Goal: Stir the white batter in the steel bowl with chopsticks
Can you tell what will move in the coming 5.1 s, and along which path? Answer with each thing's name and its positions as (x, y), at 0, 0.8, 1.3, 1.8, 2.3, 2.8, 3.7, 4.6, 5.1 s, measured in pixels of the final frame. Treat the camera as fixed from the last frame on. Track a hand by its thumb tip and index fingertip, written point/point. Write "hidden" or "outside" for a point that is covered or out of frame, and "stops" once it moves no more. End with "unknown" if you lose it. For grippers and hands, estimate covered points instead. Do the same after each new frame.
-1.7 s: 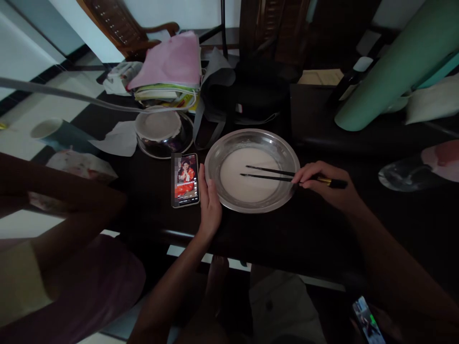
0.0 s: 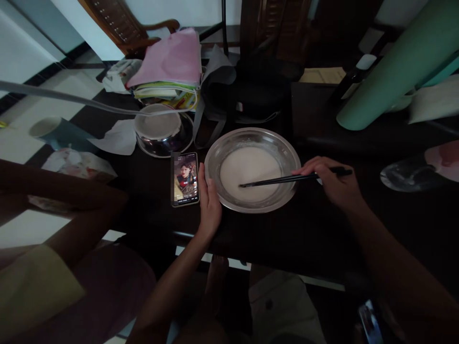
pair of black chopsticks: (296, 179) (294, 175) (309, 168) (308, 175) (294, 176) (309, 170) (297, 178) (306, 171) (306, 179)

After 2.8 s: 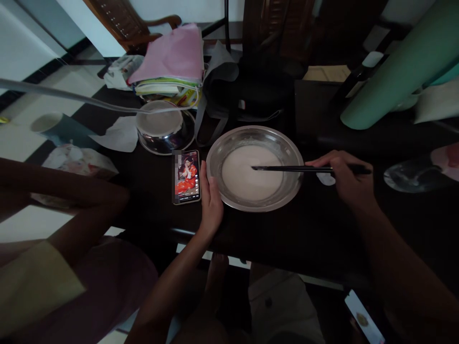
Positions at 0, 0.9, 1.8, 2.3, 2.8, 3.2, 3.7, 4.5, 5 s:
pair of black chopsticks: (311, 169) (299, 177) (309, 170) (308, 178) (297, 174) (301, 172) (313, 175) (294, 179) (305, 171)
right hand: (326, 159)/(312, 169) (319, 165)/(306, 172) (322, 162)/(309, 168) (323, 162)/(308, 171) (314, 167)/(302, 171) (317, 165)/(305, 171) (325, 160)/(310, 168) (314, 169)/(301, 172) (318, 165)/(305, 169)

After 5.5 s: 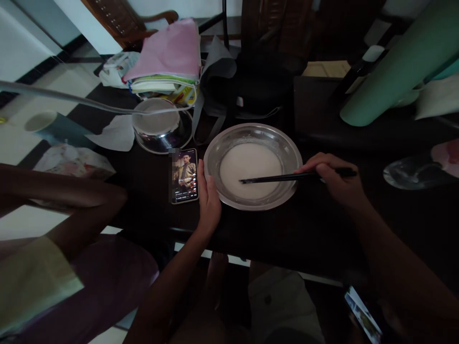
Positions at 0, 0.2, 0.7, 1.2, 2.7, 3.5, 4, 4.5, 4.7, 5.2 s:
pair of black chopsticks: (298, 177) (306, 169) (302, 177) (298, 170) (308, 171) (308, 174) (294, 174) (309, 170) (294, 177) (308, 171)

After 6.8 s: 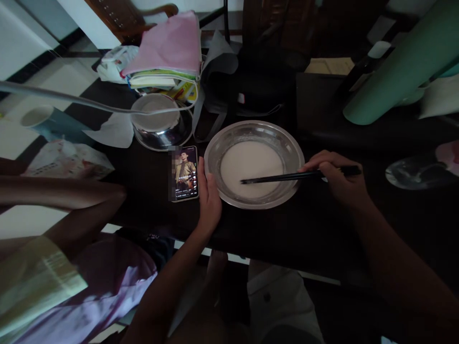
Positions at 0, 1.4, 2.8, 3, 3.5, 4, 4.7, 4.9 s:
pair of black chopsticks: (301, 176) (301, 176) (299, 176) (314, 175) (301, 175) (315, 171) (314, 170) (298, 175)

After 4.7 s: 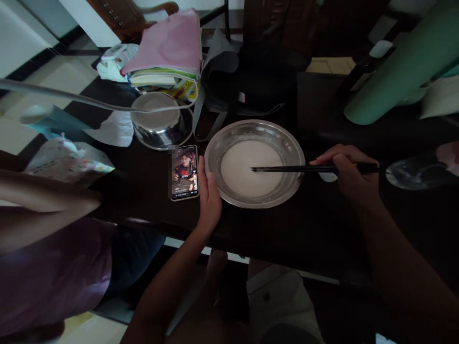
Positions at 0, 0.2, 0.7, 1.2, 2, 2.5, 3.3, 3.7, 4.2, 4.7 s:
pair of black chopsticks: (315, 169) (299, 174) (313, 167) (314, 176) (303, 176) (306, 170) (315, 170) (315, 172) (299, 176) (304, 170)
right hand: (327, 157)/(315, 163) (318, 164)/(308, 168) (326, 158)/(314, 163) (329, 157)/(316, 164) (321, 162)/(309, 167) (322, 160)/(310, 166) (328, 157)/(315, 162) (328, 157)/(314, 162) (317, 165)/(304, 168) (319, 163)/(306, 167)

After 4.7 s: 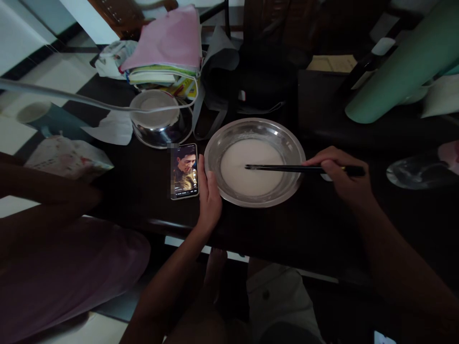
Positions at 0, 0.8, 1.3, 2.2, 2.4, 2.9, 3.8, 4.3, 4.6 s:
pair of black chopsticks: (305, 169) (316, 172) (298, 176) (312, 171) (298, 177) (311, 168) (307, 177) (304, 169) (298, 173)

